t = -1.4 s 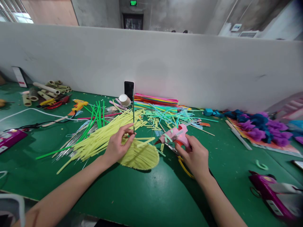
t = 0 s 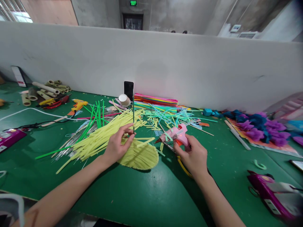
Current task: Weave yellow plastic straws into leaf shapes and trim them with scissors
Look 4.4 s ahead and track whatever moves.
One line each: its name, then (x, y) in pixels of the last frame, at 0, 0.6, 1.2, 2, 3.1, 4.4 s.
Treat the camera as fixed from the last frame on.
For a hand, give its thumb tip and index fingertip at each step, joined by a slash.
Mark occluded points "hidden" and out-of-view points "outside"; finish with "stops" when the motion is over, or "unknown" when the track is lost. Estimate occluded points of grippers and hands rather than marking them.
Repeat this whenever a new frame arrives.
yellow woven leaf with green stem: (138, 155) (138, 155) (138, 156) (134, 178) (132, 175) (131, 175)
pink hot glue gun: (177, 134) (177, 134) (181, 132) (201, 143) stops
left hand: (133, 137)/(133, 125) (133, 136)/(133, 125) (133, 136)/(134, 126) (143, 163)/(147, 150) (145, 179)/(152, 157) (142, 166)/(146, 162)
right hand: (175, 142)/(180, 137) (175, 141)/(179, 136) (179, 139)/(187, 133) (152, 157)/(149, 152) (164, 165)/(160, 167) (151, 160)/(149, 162)

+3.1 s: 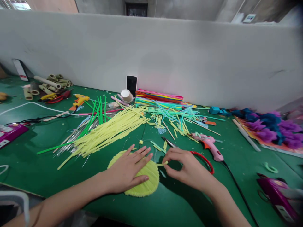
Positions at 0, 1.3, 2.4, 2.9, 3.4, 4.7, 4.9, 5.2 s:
yellow woven leaf with green stem: (134, 175) (134, 174) (128, 135) (130, 137) stops
left hand: (148, 180)/(155, 156) (145, 165)/(149, 162) (132, 141)/(135, 132) (134, 144)/(135, 132) (135, 145)/(135, 132) (136, 145)/(135, 131) (135, 144)/(134, 130) (136, 146)/(137, 133)
right hand: (168, 165)/(164, 167) (154, 160)/(152, 161) (150, 151)/(150, 145) (158, 145)/(156, 142) (158, 144)/(157, 144) (163, 143)/(159, 142) (165, 143)/(160, 141) (163, 144)/(158, 142)

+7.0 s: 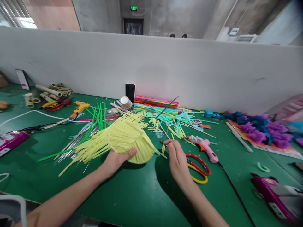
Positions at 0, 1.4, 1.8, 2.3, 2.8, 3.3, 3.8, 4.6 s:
yellow woven leaf with green stem: (131, 141) (131, 142) (129, 147) (130, 153) (127, 160) (128, 162) (132, 165) (132, 166)
scissors with red and yellow handles: (188, 161) (188, 161) (188, 161) (180, 158) (184, 138) (180, 153) (171, 149) (171, 150)
left hand: (135, 149)/(133, 136) (132, 144)/(132, 134) (126, 135)/(130, 135) (130, 140)/(133, 139) (130, 144)/(133, 144) (132, 146)/(135, 145) (133, 150)/(139, 146) (134, 151)/(140, 147)
right hand: (170, 143)/(164, 146) (153, 151)/(152, 155) (158, 168)/(153, 154) (192, 166)/(180, 152) (177, 151)/(182, 133) (184, 157)/(175, 147) (175, 154)/(169, 143) (171, 150)/(172, 147)

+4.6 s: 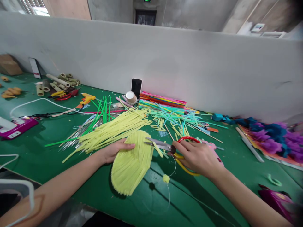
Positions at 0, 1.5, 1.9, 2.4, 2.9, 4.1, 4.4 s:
yellow woven leaf with green stem: (133, 161) (132, 164) (133, 165) (132, 166) (132, 166) (131, 167) (135, 142)
scissors with red and yellow handles: (174, 150) (183, 152) stops
left hand: (136, 147)/(142, 144) (136, 150)/(140, 149) (137, 151)/(141, 150) (137, 151)/(141, 149) (137, 152)/(140, 150) (138, 153)/(139, 150) (123, 126)/(138, 134)
right hand: (174, 151)/(176, 147) (159, 147)/(157, 154) (154, 148)/(156, 155) (153, 151)/(155, 154) (154, 151)/(154, 157) (154, 153)/(154, 158) (160, 142)/(160, 147)

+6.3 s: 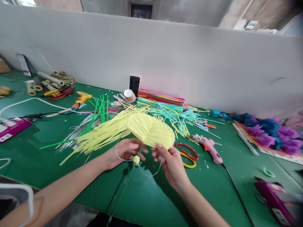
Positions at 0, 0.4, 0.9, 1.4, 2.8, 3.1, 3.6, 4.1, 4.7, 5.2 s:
yellow woven leaf with green stem: (151, 131) (143, 134) (141, 136) (142, 136) (142, 138) (140, 137) (140, 137) (140, 138) (140, 137) (149, 132)
left hand: (138, 143)/(144, 145) (145, 149)/(144, 152) (144, 152)/(142, 153) (143, 151)/(143, 153) (143, 147)/(144, 148) (141, 144)/(143, 145) (138, 137)/(142, 139) (141, 148)/(143, 149) (144, 150)/(144, 152) (136, 138)/(142, 139)
right hand: (157, 144)/(154, 147) (149, 150)/(147, 152) (148, 153)/(144, 152) (147, 152)/(142, 155) (146, 154)/(143, 151) (150, 149)/(145, 148) (145, 152)/(141, 151) (155, 143)/(146, 148) (157, 143)/(149, 151) (164, 140)/(162, 140)

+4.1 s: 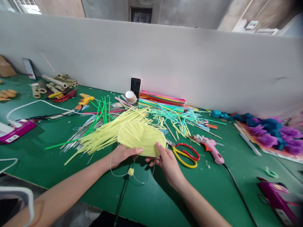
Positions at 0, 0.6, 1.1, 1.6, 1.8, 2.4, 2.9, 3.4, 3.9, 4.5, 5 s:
yellow woven leaf with green stem: (142, 139) (141, 138) (151, 133) (143, 142) (139, 145) (139, 149) (139, 150) (140, 152) (141, 155) (142, 160) (142, 161)
scissors with red and yellow handles: (175, 148) (175, 148) (175, 148) (175, 148) (175, 148) (175, 146) (184, 141) (161, 150) (160, 150) (167, 145) (167, 144)
left hand: (143, 148)/(144, 149) (145, 150)/(145, 152) (137, 138)/(143, 139) (132, 136)/(140, 126) (130, 130)/(140, 125) (129, 128)/(140, 125) (129, 127)/(140, 125) (130, 127)/(142, 126) (130, 128)/(144, 127) (131, 129)/(147, 129) (131, 129)/(148, 132)
right hand: (156, 143)/(147, 148) (158, 143)/(150, 151) (165, 140)/(163, 140) (143, 160)/(141, 150) (144, 160)/(141, 167) (188, 157)/(181, 144) (181, 146)/(186, 135) (164, 157)/(164, 143) (161, 157)/(162, 144) (168, 152)/(169, 139) (167, 149)/(170, 137)

